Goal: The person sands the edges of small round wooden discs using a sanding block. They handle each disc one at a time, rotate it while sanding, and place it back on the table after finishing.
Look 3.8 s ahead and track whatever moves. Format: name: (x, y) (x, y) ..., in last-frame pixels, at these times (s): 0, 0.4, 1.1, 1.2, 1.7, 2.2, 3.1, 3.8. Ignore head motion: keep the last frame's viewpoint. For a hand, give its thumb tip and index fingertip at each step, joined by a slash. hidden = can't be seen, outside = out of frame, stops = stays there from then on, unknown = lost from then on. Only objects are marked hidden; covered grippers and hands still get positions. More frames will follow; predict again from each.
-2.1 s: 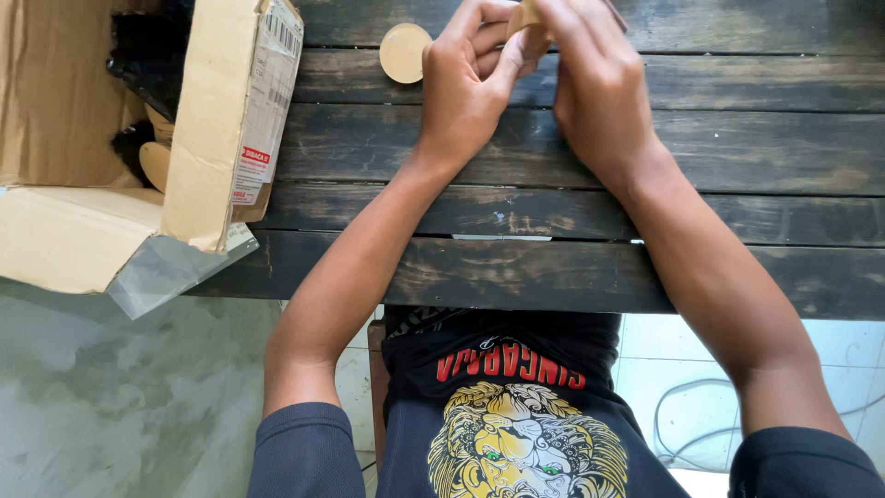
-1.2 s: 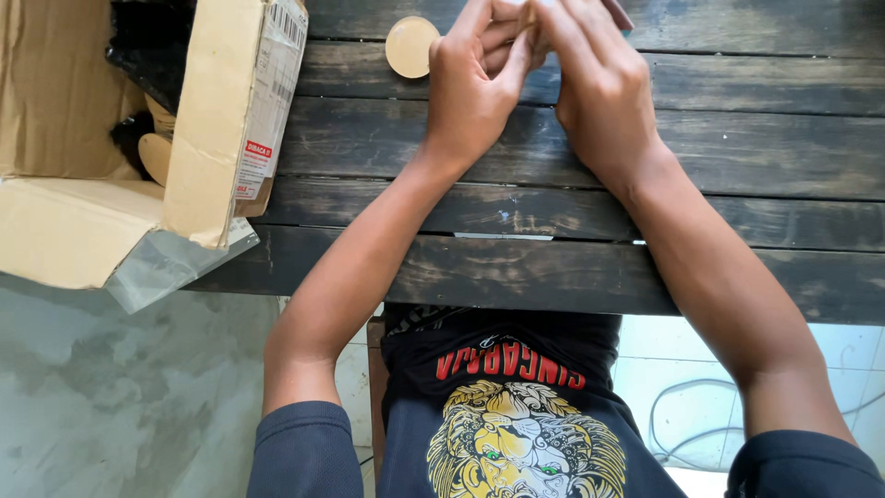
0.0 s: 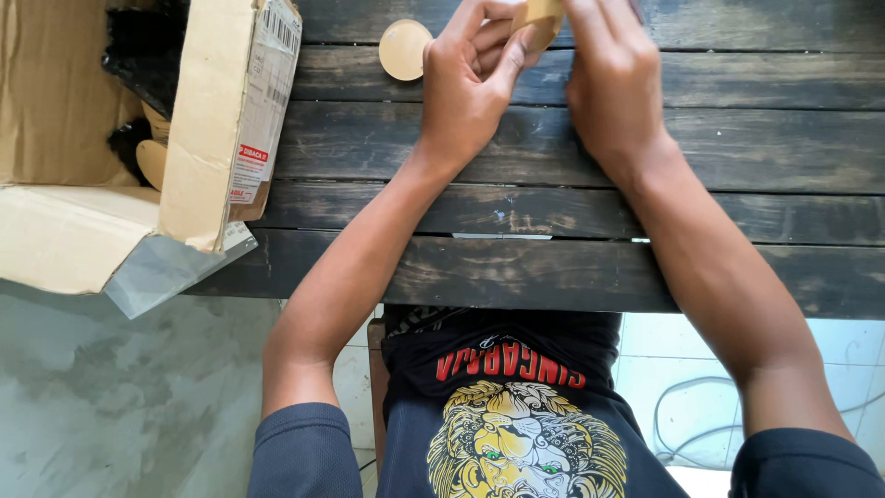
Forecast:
small round wooden disc: (539, 15) (540, 17) (530, 15) (533, 19) (524, 26) (516, 38) (527, 22) hidden
folded sandpaper with blue backing: (635, 10) (657, 7) hidden hidden hidden (605, 25) hidden (595, 28)
left hand: (534, 34)/(525, 20) (534, 24)/(533, 22) (535, 29)/(510, 52) (537, 31)/(510, 53) (533, 36)/(496, 59) (532, 44)/(492, 65) (527, 27)/(495, 43) (506, 56)/(483, 65)
right hand: (590, 21)/outside (618, 14)/outside (587, 31)/outside (590, 34)/outside (580, 33)/outside (563, 45)/(519, 9) (600, 21)/(589, 45) (538, 64)/(496, 42)

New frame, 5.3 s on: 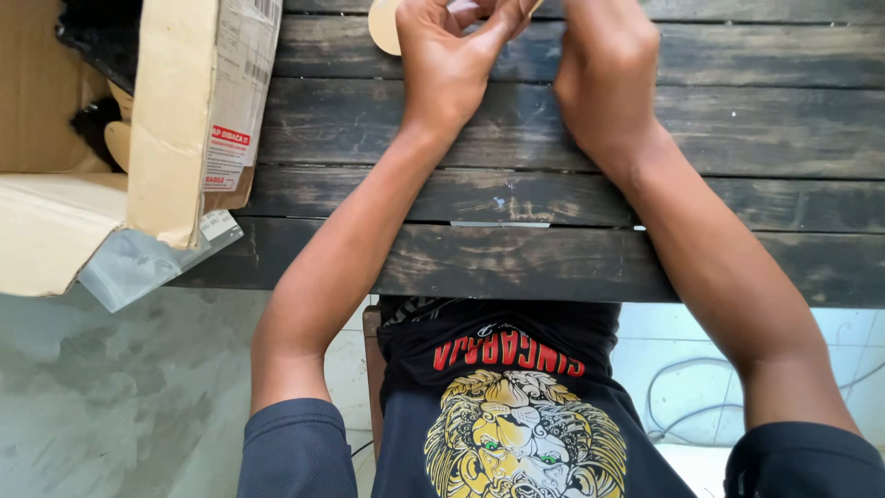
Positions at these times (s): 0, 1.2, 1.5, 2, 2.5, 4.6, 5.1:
right hand: (593, 26)/(569, 32) (606, 12)/(587, 20) (616, 1)/(601, 21) (590, 20)/(565, 24) (559, 25)/(510, 4) (571, 31)/(527, 21) (563, 22)/(516, 7)

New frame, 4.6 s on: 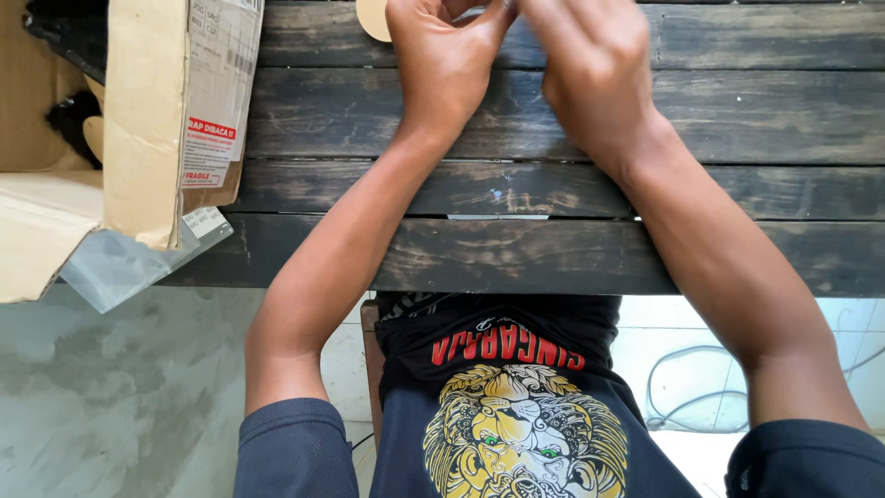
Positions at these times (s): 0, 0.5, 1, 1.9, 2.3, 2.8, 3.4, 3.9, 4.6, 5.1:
left hand: outside/(500, 7) outside outside/(510, 6) outside outside outside outside outside stops
right hand: (570, 15)/(525, 5) (562, 5)/outside (595, 8)/(566, 11) outside outside outside outside outside (561, 6)/outside outside

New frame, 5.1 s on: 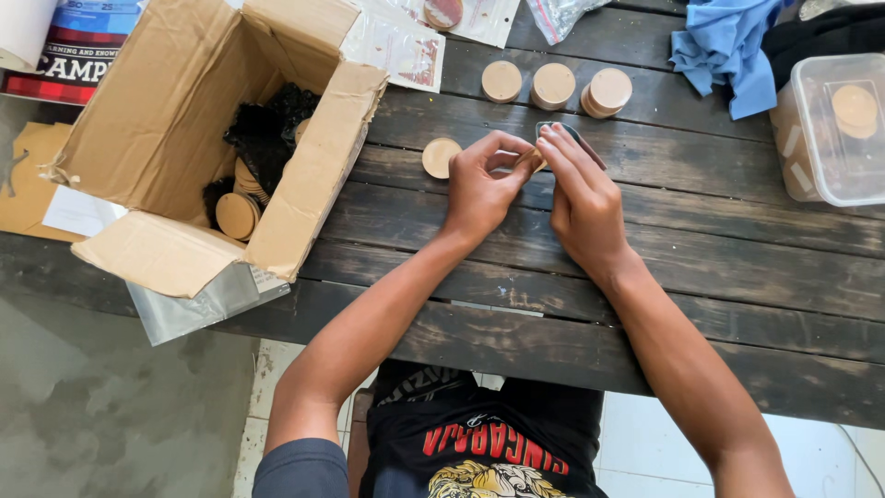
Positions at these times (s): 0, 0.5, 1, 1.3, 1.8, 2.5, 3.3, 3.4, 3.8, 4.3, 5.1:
small round wooden disc: (532, 162) (537, 156) (524, 147) (532, 150) (533, 149) (534, 148) (538, 149) (534, 151) (537, 151) (535, 154) (533, 142)
folded sandpaper with blue backing: (574, 142) (574, 138) (588, 133) (578, 141) (574, 144) (578, 135) (584, 135) (577, 136) (574, 134) (576, 135) (599, 135)
left hand: (537, 159)/(532, 149) (536, 157)/(529, 152) (527, 142)/(523, 135) (536, 149)/(531, 142) (533, 152)/(530, 144) (531, 150)/(528, 143) (535, 154)/(525, 152) (533, 155)/(522, 155) (533, 155)/(522, 161) (533, 154)/(524, 157) (533, 143)/(524, 136)
right hand: (560, 165)/(536, 144) (566, 161)/(543, 136) (578, 154)/(558, 128) (559, 166)/(537, 143) (556, 168)/(529, 144) (564, 157)/(540, 132) (569, 154)/(549, 130) (562, 160)/(541, 137) (569, 157)/(546, 130) (565, 157)/(545, 130) (582, 160)/(562, 131)

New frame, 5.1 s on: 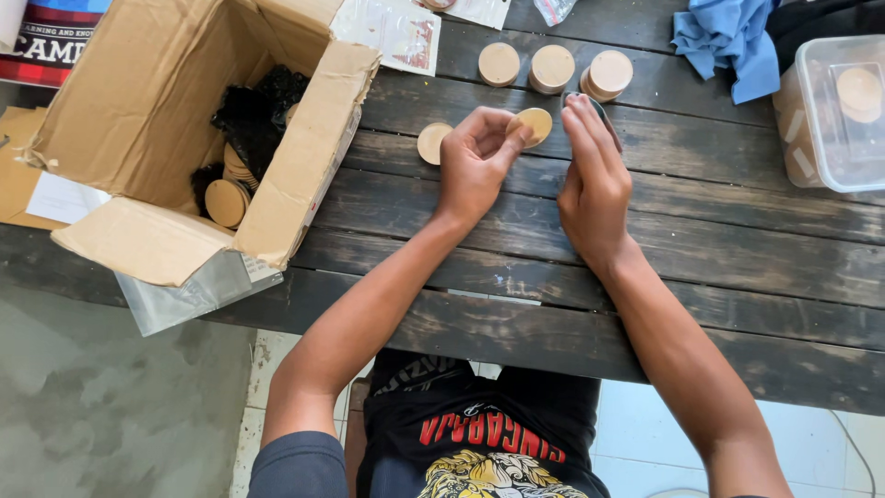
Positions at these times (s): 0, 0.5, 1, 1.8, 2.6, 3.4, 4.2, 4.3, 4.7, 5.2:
folded sandpaper with blue backing: (599, 119) (578, 118) (572, 125) (571, 124) (594, 115) (553, 137) (589, 117) (589, 114) (572, 120) (580, 116)
left hand: (530, 128)/(522, 121) (531, 140)/(524, 140) (530, 142)/(525, 149) (528, 141)/(523, 145) (536, 140)/(523, 124) (514, 148)/(516, 145) (533, 143)/(524, 141) (531, 142)/(516, 143) (532, 141)/(515, 150) (535, 140)/(513, 151)
right hand: (581, 145)/(561, 115) (559, 148)/(537, 123) (557, 155)/(529, 129) (550, 151)/(521, 128) (580, 135)/(559, 106) (543, 164)/(508, 141) (573, 135)/(548, 106) (577, 133)/(552, 106) (559, 142)/(533, 118) (567, 137)/(540, 111)

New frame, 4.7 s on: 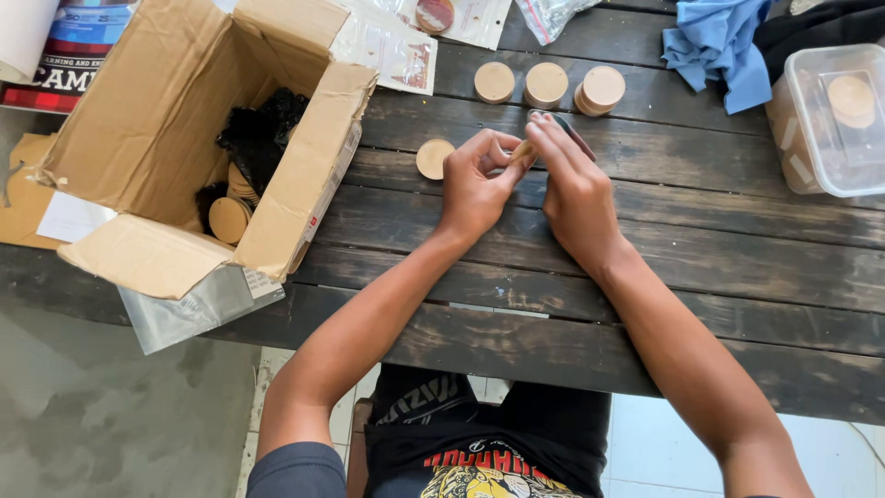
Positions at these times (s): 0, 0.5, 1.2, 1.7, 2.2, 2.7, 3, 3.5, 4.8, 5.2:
folded sandpaper with blue backing: (566, 133) (573, 129) (546, 130) (533, 126) (560, 131) (563, 143) (544, 138) (546, 135) (586, 110) (564, 117)
left hand: (529, 156)/(512, 165) (532, 154)/(510, 165) (529, 154)/(507, 161) (523, 150)/(505, 138) (527, 149)/(520, 140) (534, 156)/(519, 150) (529, 161)/(518, 159) (521, 157)/(511, 166) (530, 148)/(530, 136) (527, 155)/(513, 159)
right hand: (554, 154)/(527, 132) (562, 150)/(535, 125) (563, 154)/(554, 111) (557, 169)/(537, 121) (575, 151)/(569, 143) (561, 152)/(559, 141) (548, 156)/(527, 141) (542, 160)/(517, 140) (583, 143)/(558, 117) (562, 148)/(538, 125)

